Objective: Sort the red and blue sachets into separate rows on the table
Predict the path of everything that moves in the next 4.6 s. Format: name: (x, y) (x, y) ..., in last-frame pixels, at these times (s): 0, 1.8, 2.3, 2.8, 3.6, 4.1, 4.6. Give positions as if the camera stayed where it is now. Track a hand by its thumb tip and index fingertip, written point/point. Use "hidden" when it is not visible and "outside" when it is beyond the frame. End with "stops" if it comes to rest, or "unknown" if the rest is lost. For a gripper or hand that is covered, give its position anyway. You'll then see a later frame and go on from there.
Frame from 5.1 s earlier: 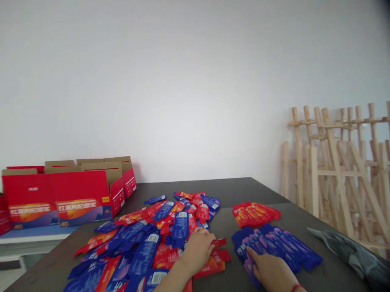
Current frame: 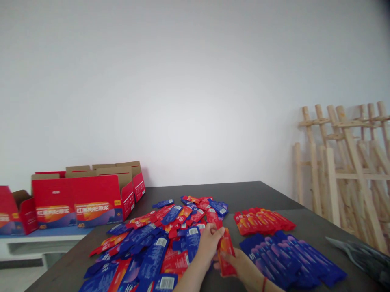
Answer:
red sachet: (213, 217) (213, 217) (213, 217) (216, 215) (219, 228) (230, 227) (230, 228)
left hand: (224, 228)/(220, 231) (204, 232)/(203, 220) (204, 229)/(203, 221) (205, 229)/(203, 220) (226, 238)/(223, 237) (222, 233)/(221, 243) (205, 220)/(208, 227)

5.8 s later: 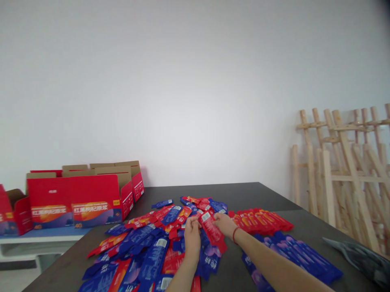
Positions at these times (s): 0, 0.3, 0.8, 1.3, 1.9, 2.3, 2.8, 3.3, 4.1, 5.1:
red sachet: (211, 228) (208, 223) (213, 231) (230, 227) (231, 218) (232, 226) stops
blue sachet: hidden hidden hidden (218, 208) (218, 208) (218, 208) (208, 212) (208, 216) (210, 241) (242, 260)
blue sachet: hidden hidden hidden (215, 232) (215, 232) (215, 232) (215, 232) (215, 232) hidden (219, 240)
left hand: (198, 217)/(199, 222) (202, 214)/(216, 228) (218, 233)/(206, 217) (208, 230)/(210, 222) (207, 231)/(211, 226) (207, 231)/(212, 228) (208, 231)/(213, 227) (203, 223)/(206, 219) (205, 219)/(207, 222) (216, 243)/(215, 230)
right hand: (210, 220)/(210, 220) (218, 225)/(214, 227) (216, 234)/(212, 237) (228, 223)/(230, 220) (233, 233)/(226, 221) (223, 217)/(221, 209) (206, 219)/(207, 215) (213, 216)/(208, 215) unknown

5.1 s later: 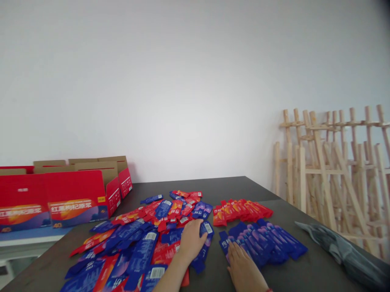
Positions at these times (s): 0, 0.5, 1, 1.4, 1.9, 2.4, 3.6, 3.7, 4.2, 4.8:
blue sachet: (227, 247) (227, 243) (234, 252) hidden hidden hidden hidden hidden hidden hidden
blue sachet: (207, 230) (205, 232) (206, 215) (204, 236) (231, 247) (231, 251) (232, 244) (232, 244) hidden hidden
blue sachet: hidden hidden hidden hidden (204, 238) (204, 238) (191, 220) (194, 218) (203, 236) (228, 253)
blue sachet: hidden hidden hidden hidden (197, 258) (197, 258) (197, 258) (197, 258) (197, 258) (207, 239)
left hand: (204, 233)/(204, 221) (200, 237)/(203, 234) (195, 217)/(190, 204) (205, 219)/(205, 219) (192, 211)/(194, 213) (192, 213)/(195, 213) (190, 209)/(196, 214) (187, 208)/(199, 215) (202, 217)/(203, 218) (210, 245)/(207, 231)
right hand: (230, 268)/(226, 250) (226, 246)/(221, 228) (215, 221)/(209, 227) (207, 245)/(205, 249) (239, 247)/(229, 229) (239, 253)/(232, 242) (191, 233)/(192, 223) (189, 234)/(193, 227) (205, 243)/(205, 247) (234, 252)/(239, 252)

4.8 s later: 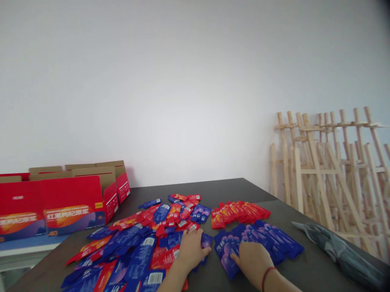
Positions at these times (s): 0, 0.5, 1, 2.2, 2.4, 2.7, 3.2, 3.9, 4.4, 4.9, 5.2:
blue sachet: (205, 242) (203, 243) (213, 234) (203, 239) (208, 243) (227, 256) (216, 258) stops
blue sachet: (203, 214) (203, 214) (203, 214) (203, 214) (203, 214) (203, 214) (203, 214) (200, 229) (197, 242) (204, 237) (210, 243)
blue sachet: (197, 213) (197, 213) (197, 213) (197, 213) (197, 213) (197, 213) (197, 213) (191, 217) (186, 221) (195, 222) (191, 229)
left hand: (209, 248)/(206, 235) (202, 258)/(205, 232) (211, 235)/(220, 231) (201, 221)/(198, 219) (199, 221)/(196, 219) (194, 219)/(193, 217) (192, 220)/(193, 219) (189, 219)/(190, 219) (194, 219)/(194, 222) (203, 222)/(201, 219) (189, 214)/(191, 217)
right hand: (233, 255)/(238, 255) (230, 271)/(221, 251) (215, 222)/(212, 234) (204, 249)/(204, 249) (216, 254)/(209, 239) (237, 263)/(227, 247) (217, 236)/(216, 236) (200, 212)/(201, 214) (195, 233)/(194, 231) (209, 243)/(212, 245) (218, 256)/(216, 255)

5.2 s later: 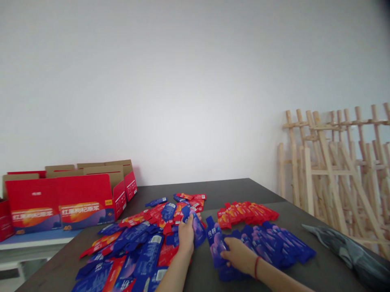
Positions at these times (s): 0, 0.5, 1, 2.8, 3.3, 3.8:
blue sachet: (216, 243) (222, 254) (218, 264) (225, 242) hidden hidden
blue sachet: (197, 228) (199, 230) (203, 234) (207, 239) (229, 252) (227, 255)
left hand: (196, 213)/(197, 216) (196, 213)/(197, 214) (201, 217)/(201, 217) (204, 218)/(204, 222) (192, 217)/(194, 220) (192, 232)/(198, 232)
right hand: (224, 256)/(223, 255) (225, 253)/(233, 264) (226, 264)/(232, 268) unknown

